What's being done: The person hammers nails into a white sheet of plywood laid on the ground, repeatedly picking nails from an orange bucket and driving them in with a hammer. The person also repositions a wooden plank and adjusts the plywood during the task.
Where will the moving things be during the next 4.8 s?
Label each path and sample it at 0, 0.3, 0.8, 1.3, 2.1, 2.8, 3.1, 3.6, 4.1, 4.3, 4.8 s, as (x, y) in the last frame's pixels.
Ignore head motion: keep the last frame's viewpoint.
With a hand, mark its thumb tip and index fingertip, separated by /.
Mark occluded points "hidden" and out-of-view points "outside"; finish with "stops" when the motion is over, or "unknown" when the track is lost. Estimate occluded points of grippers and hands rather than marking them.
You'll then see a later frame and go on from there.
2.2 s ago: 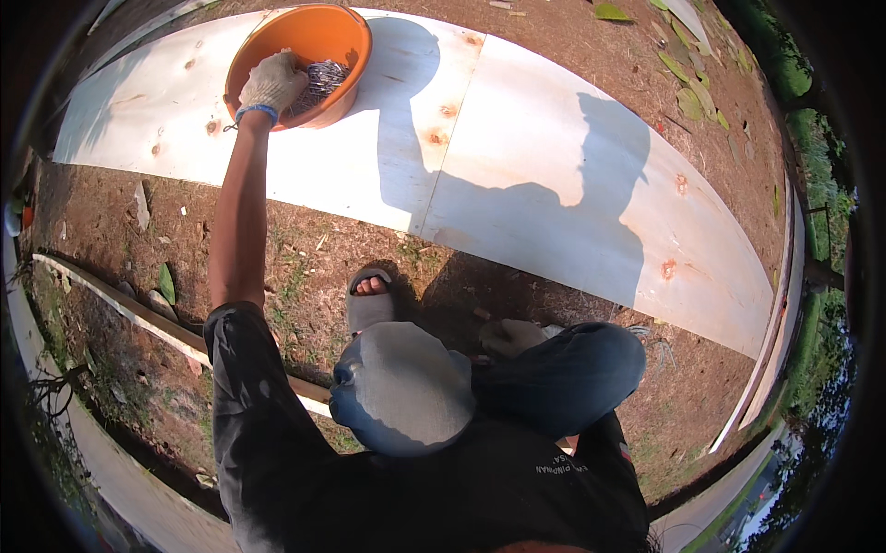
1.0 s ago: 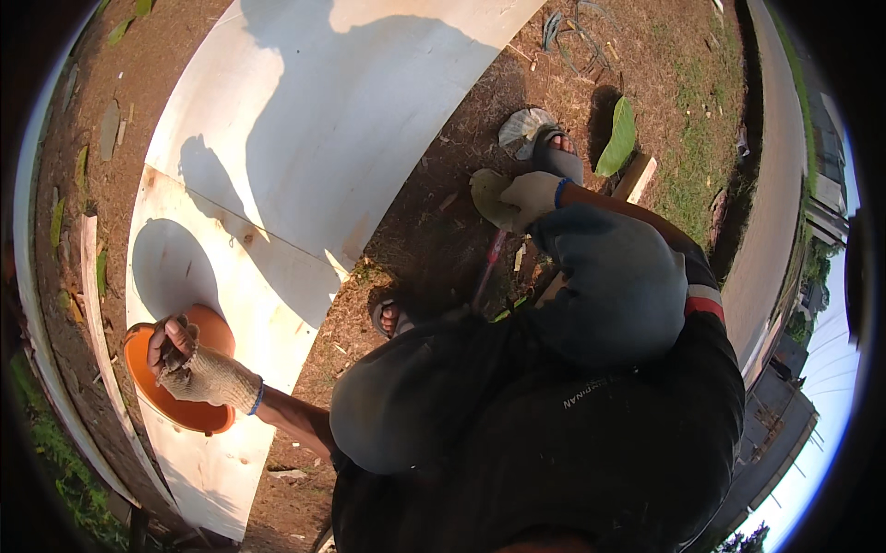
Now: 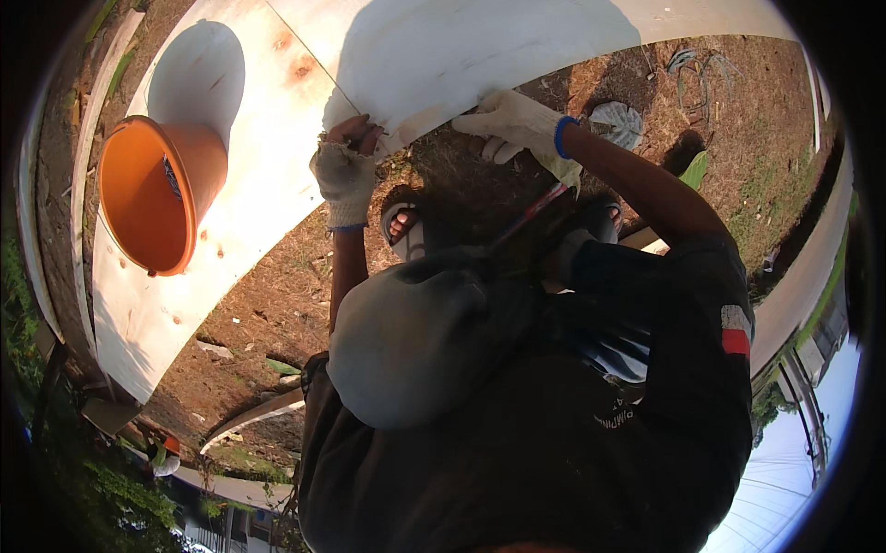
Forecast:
red-handled claw hammer: (537, 207) (537, 207) (537, 207) (537, 207) (565, 206) (605, 202) (585, 238) (456, 184) (434, 187) (430, 187) (436, 224)
small metal nail: (382, 131) (394, 133) (398, 134) (404, 148) (422, 152) (395, 146) (399, 146) (402, 152) (395, 148) (389, 150) (389, 158)
left hand: (377, 128)/(363, 120) (367, 129)/(356, 119) (363, 130)/(351, 123) (361, 128)/(353, 130) (353, 124)/(345, 130) (355, 127)/(344, 127) (362, 134)/(354, 131) (377, 130)/(370, 131) (380, 126)/(375, 129) (382, 134)/(374, 124) (360, 103)/(308, 71)
right hand: (460, 128)/(469, 132) (418, 125)/(409, 131) (407, 124)/(399, 129) (409, 128)/(412, 135) (526, 181)/(548, 183) (594, 152)/(595, 146) (530, 196)/(526, 205) (428, 167)/(445, 160) (426, 166)/(443, 157) (428, 167)/(447, 160) (424, 173)/(443, 159)

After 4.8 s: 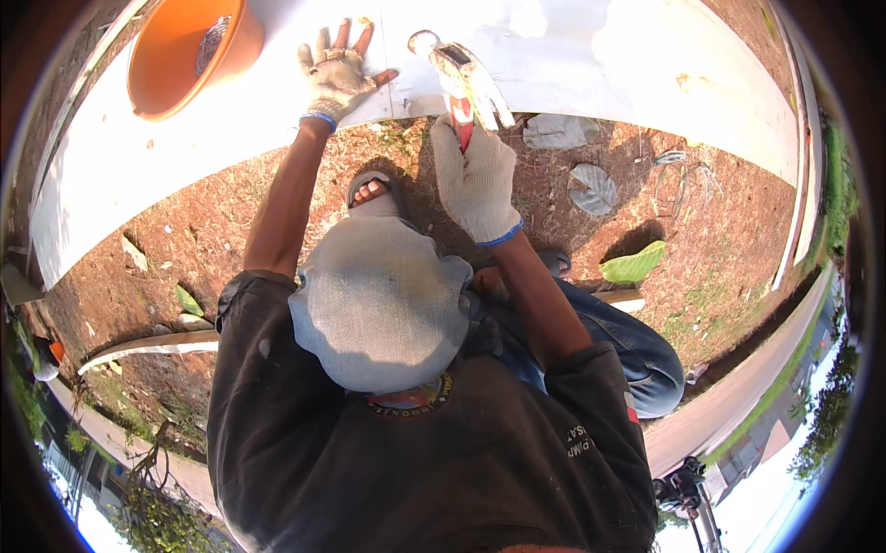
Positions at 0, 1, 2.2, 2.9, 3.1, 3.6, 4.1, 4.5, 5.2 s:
red-handled claw hammer: (460, 108) (430, 120) (427, 120) (430, 131) (456, 117) (419, 125) (427, 128) (611, 198) (649, 155)
left hand: (391, 78)/(369, 29) (403, 75)/(381, 26) (403, 72)/(382, 24) (400, 71)/(380, 24) (397, 75)/(375, 29) (397, 74)/(377, 27) (393, 71)/(375, 25) (404, 107)/(381, 38) (402, 113)/(376, 39)
right hand: (430, 130)/(448, 132) (434, 144)/(448, 150) (429, 142)/(446, 140) (427, 145)/(443, 145) (416, 134)/(434, 135) (418, 138)/(435, 136) (418, 146)/(436, 148) (619, 182)/(615, 184) (648, 138)/(651, 139)

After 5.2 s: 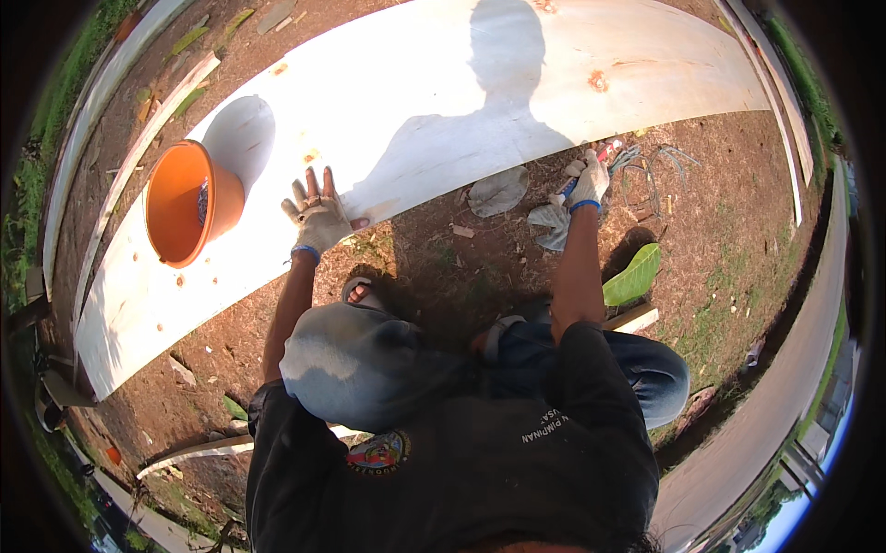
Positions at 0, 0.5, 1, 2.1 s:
red-handled claw hammer: (591, 167) (584, 162) (590, 179) (550, 197)
right hand: (587, 151)/(591, 150) (579, 140)/(581, 141) (591, 160)/(588, 169) (541, 184)/(544, 184)

